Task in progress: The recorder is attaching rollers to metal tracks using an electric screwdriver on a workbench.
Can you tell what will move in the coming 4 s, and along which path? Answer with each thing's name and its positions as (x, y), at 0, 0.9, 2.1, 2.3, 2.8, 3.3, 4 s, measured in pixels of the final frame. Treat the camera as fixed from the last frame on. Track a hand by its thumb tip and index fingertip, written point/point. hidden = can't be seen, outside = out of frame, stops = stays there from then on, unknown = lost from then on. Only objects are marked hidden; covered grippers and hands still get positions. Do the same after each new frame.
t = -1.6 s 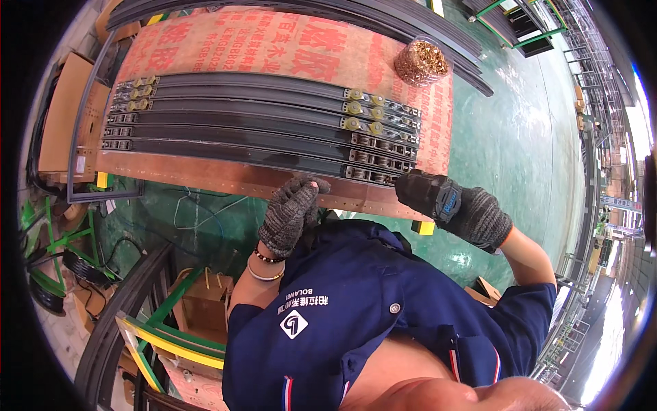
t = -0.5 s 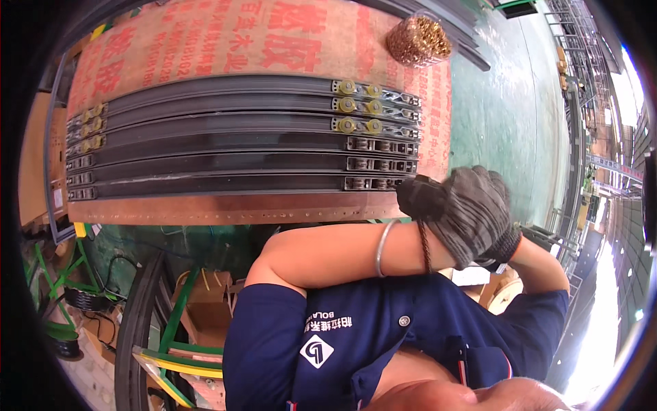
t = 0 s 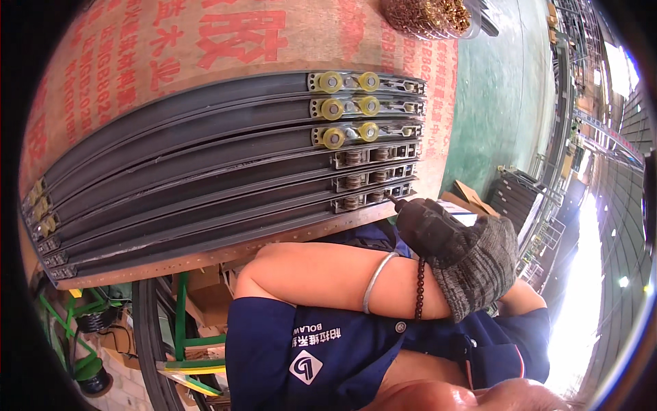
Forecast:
black cordless electric screwdriver: (429, 228) (427, 226) (447, 229) (446, 229) (451, 222) (466, 240) (451, 235)
left hand: (491, 261)/(490, 242) (392, 210)/(390, 208) (338, 228)/(332, 219) (317, 229)/(311, 222) (318, 208)/(299, 198) (273, 193)/(255, 190) (254, 226)/(238, 224)
right hand: (448, 258)/(437, 228) (435, 247)/(420, 226) (440, 255)/(443, 229) (442, 253)/(445, 228) (446, 244)/(450, 226) (449, 250)/(461, 238) (435, 244)/(444, 231)

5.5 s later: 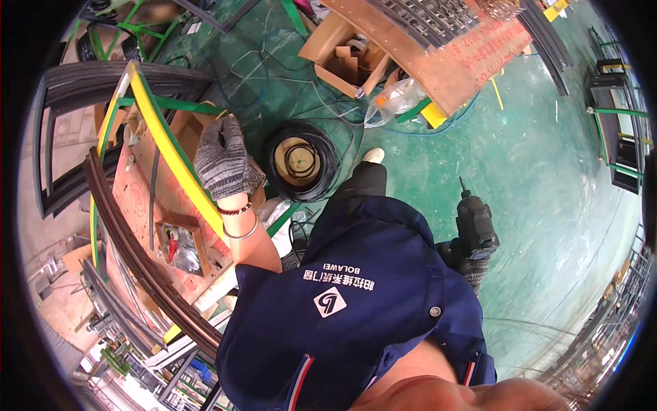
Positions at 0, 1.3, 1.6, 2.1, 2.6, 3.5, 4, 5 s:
black cordless electric screwdriver: (474, 228) (484, 160) (485, 156) (482, 153) (479, 149) (475, 146) stops
left hand: (231, 120)/(226, 126) (374, 8)/(365, 6) (372, 4)/(363, 2) (377, 8)/(365, 5) (375, 11)/(364, 10) (370, 10)/(360, 12) (369, 12)/(360, 12) outside
right hand: (460, 227)/(468, 209) (453, 161)/(468, 149) (457, 163)/(472, 150) (459, 163)/(474, 150) (460, 156)/(473, 146) (457, 152)/(474, 143) (458, 149)/(476, 141) (455, 155)/(477, 141)

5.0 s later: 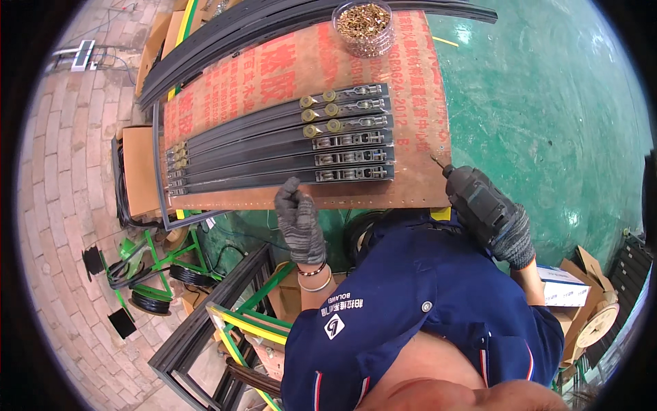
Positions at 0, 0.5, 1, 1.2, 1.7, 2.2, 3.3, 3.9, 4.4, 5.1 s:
black cordless electric screwdriver: (478, 202) (462, 227) (457, 232) (457, 233) (456, 231) (454, 224) (442, 183) (447, 180) (448, 185) (424, 187)
left hand: (311, 194)/(301, 181) (373, 182)/(378, 170) (380, 192)/(386, 181) (380, 193)/(390, 185) (383, 194)/(392, 187) (381, 193)/(392, 187) (377, 163)/(392, 163) (383, 160)/(400, 160) (381, 165)/(399, 163) (300, 200)/(310, 194)
right hand: (470, 233)/(477, 198) (461, 253)/(460, 213) (461, 260)/(460, 219) (463, 264)/(461, 220) (466, 258)/(456, 215) (468, 247)/(454, 207) (459, 210)/(457, 197) (460, 208)/(457, 187) (461, 209)/(446, 184) (434, 222)/(427, 175)

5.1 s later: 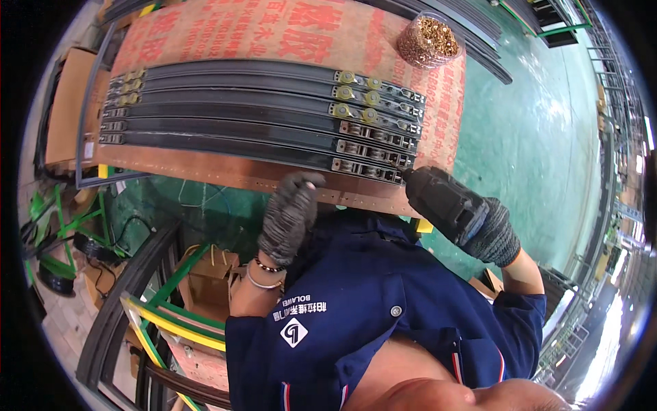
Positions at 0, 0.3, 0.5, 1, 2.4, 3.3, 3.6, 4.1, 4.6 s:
black cordless electric screwdriver: (445, 203) (433, 213) (428, 212) (423, 212) (411, 216) (396, 183) (415, 200) (441, 225) (436, 239)
left hand: (311, 188)/(322, 183) (283, 146)/(288, 139) (289, 134)/(294, 127) (302, 134)/(308, 125) (478, 229)/(478, 216) (476, 187)/(464, 172) (442, 151)/(434, 137) (321, 161)/(336, 148) (371, 178)/(380, 181)
right hand: (448, 236)/(450, 194) (441, 244)/(440, 203) (439, 243)/(436, 202) (434, 242)/(432, 203) unknown

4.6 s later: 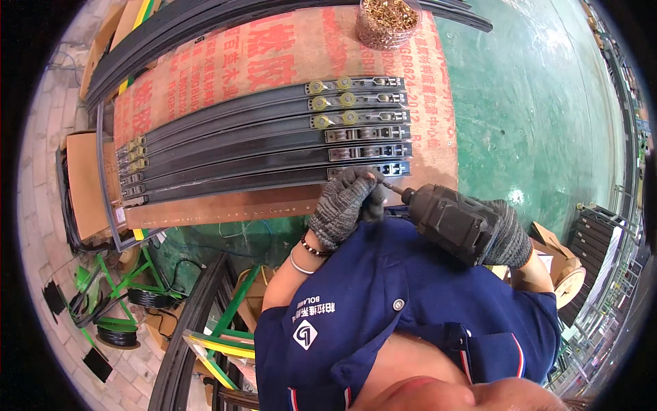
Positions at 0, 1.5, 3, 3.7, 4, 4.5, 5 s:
black cordless electric screwdriver: (452, 221) (457, 224) (443, 174) (433, 171) (433, 173) (425, 173) (416, 174)
left hand: (370, 179)/(381, 179) (386, 177)/(399, 176) (317, 169)/(333, 192) (301, 168)/(321, 187) (302, 170)/(321, 187) (408, 161)/(398, 143) (481, 158)/(469, 144)
right hand: (454, 239)/(440, 207) (467, 250)/(459, 208) (454, 206)/(450, 170) (447, 195)/(440, 167) (448, 194)/(440, 166) (450, 198)/(439, 169) (444, 210)/(425, 179)

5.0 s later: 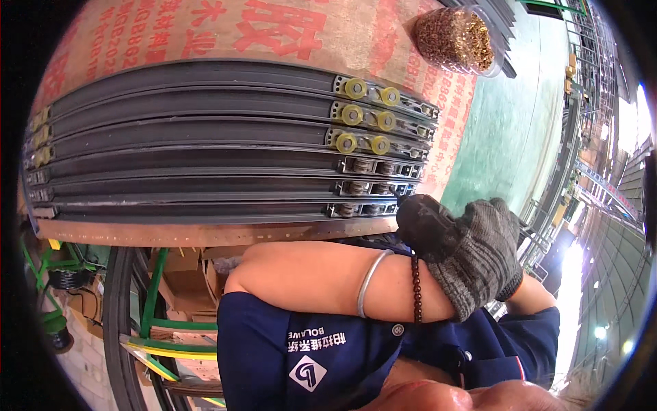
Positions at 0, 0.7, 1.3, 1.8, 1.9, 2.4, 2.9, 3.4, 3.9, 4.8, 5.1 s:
black cordless electric screwdriver: (427, 226) (425, 229) (419, 221) (459, 234) (453, 240) (440, 259) (442, 258) (433, 254) (442, 219) (432, 203) (431, 213)
left hand: (500, 246)/(493, 226) (502, 254)/(500, 234) (500, 240)/(496, 219) (301, 179)/(312, 147) (316, 192)/(326, 165) (385, 198)/(400, 183) (398, 209)/(413, 194) (388, 199)/(401, 191) (348, 181)/(359, 172) (512, 239)/(515, 216) (512, 237)/(510, 216)
right hand: (444, 266)/(433, 233) (431, 288)/(410, 252) (444, 267)/(431, 225) (449, 267)/(450, 224) (445, 273)/(449, 231) (437, 283)/(443, 247) (439, 282)/(446, 246) (439, 275)/(438, 236) (445, 247)/(447, 208) (445, 255)/(437, 219) (449, 262)/(438, 229)

